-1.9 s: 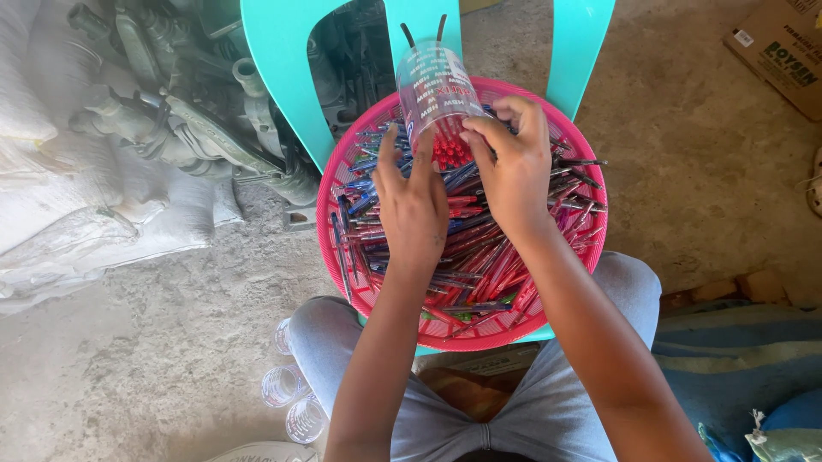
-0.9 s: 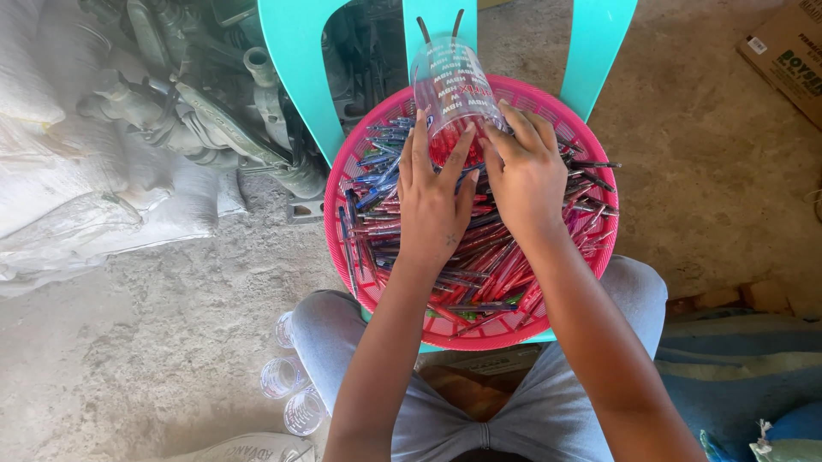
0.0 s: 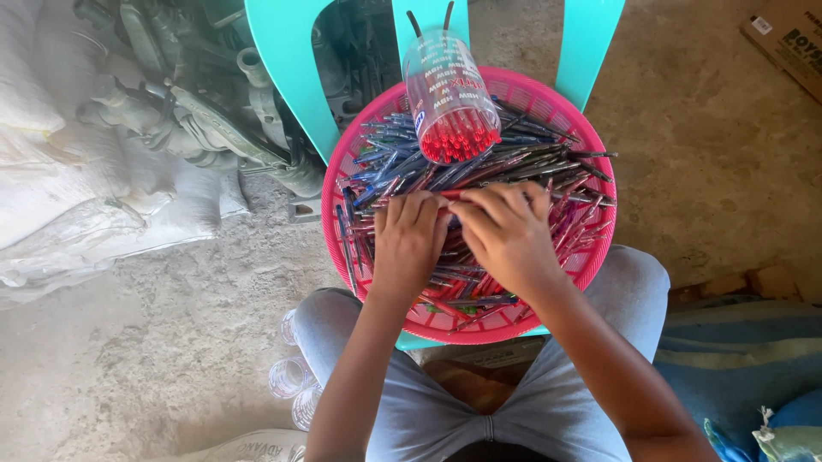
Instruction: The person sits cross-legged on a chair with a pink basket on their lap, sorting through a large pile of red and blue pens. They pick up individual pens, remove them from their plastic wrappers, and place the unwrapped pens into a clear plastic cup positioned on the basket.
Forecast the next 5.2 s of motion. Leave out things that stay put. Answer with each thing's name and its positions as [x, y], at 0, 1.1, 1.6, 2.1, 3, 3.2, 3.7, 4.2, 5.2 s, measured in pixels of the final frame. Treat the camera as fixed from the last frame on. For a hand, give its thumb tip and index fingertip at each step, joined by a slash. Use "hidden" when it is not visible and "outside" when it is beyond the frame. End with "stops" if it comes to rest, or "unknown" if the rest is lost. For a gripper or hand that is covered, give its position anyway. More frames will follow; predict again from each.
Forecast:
red pen: [443, 195] [457, 171] [435, 146] hidden hidden hidden hidden hidden hidden
red pen: hidden hidden hidden [449, 196] [458, 187] [452, 214] [460, 190] [452, 179] [451, 150]
left hand: [445, 219]/[439, 203] [441, 176]/[436, 150] [430, 180]/[426, 155] [431, 191]/[432, 177] [470, 192]/[469, 184] [449, 167]/[464, 175] [441, 175]/[463, 163] [436, 171]/[456, 152] [438, 169]/[448, 155]
right hand: [465, 221]/[458, 205] [472, 208]/[482, 197] [441, 157]/[449, 146] [497, 179]/[498, 173] [497, 195]/[504, 168] [460, 251]/[474, 201] [448, 260]/[465, 222] [452, 236]/[458, 221] [463, 202]/[459, 160]

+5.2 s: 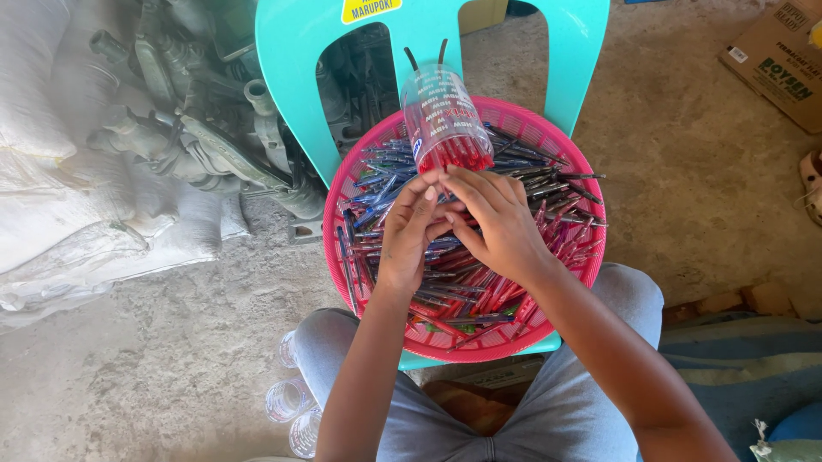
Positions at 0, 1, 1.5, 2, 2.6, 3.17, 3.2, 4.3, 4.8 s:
red pen: hidden hidden hidden [431, 227] [456, 193] [458, 176] [459, 175] [450, 152] hidden
left hand: [429, 189]/[439, 175] [454, 225]/[454, 209] [456, 239]/[452, 222] [435, 211]/[448, 226] [450, 207]/[478, 214] [452, 210]/[452, 178] [454, 211]/[452, 175] [461, 219]/[445, 166] [440, 204]/[442, 189]
right hand: [454, 220]/[449, 181] [478, 221]/[478, 221] [475, 233]/[468, 223] [443, 284]/[458, 245] [456, 232]/[460, 224] [463, 216]/[463, 178] [464, 216]/[466, 178] [467, 211]/[459, 161] [475, 209]/[461, 167]

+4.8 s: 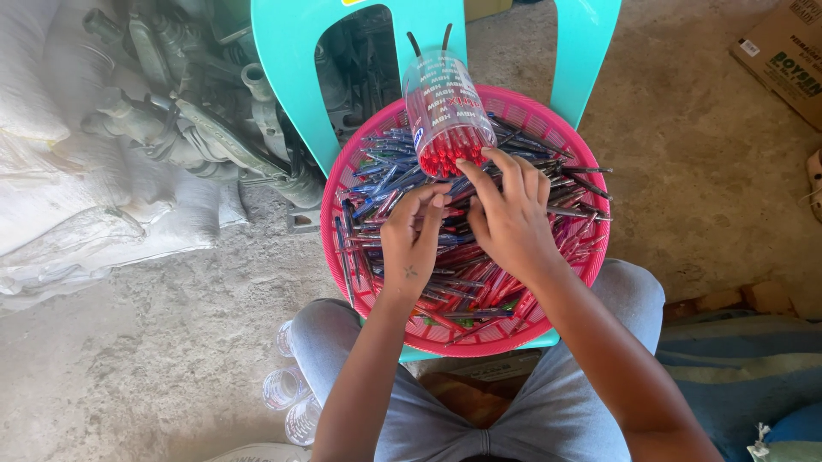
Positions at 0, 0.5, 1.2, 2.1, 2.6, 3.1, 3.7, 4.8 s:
red pen: hidden hidden [445, 217] [475, 181] [472, 177] [458, 159] hidden hidden
left hand: [443, 199]/[445, 183] [476, 252]/[475, 236] [443, 208]/[436, 190] [476, 218]/[485, 200] [477, 223]/[491, 206] [458, 200]/[460, 181] [426, 191]/[427, 173] [488, 261]/[485, 251]
right hand: [479, 204]/[465, 161] [488, 218]/[490, 226] [465, 239]/[462, 226] [486, 210]/[479, 178] [491, 211]/[481, 185] [479, 204]/[479, 158] [469, 206]/[469, 154] [493, 210]/[492, 212]

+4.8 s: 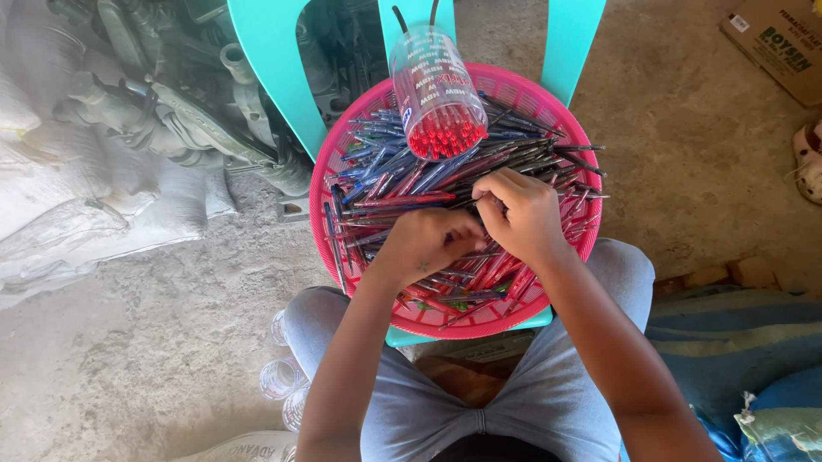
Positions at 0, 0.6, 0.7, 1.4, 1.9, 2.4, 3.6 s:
red pen: hidden [432, 206] [444, 200] [468, 150] [470, 125] hidden hidden
left hand: [480, 246]/[476, 236] [407, 194]/[402, 187] [413, 199]/[408, 192] [470, 202]/[461, 192] [484, 150]/[477, 135] [472, 157]/[476, 125] [475, 247]/[472, 233]
right hand: [484, 194]/[483, 196] [454, 224]/[458, 209] [460, 214]/[461, 195] [477, 194]/[475, 166] [496, 175]/[509, 138] [483, 183]/[489, 134] [510, 233]/[510, 220]

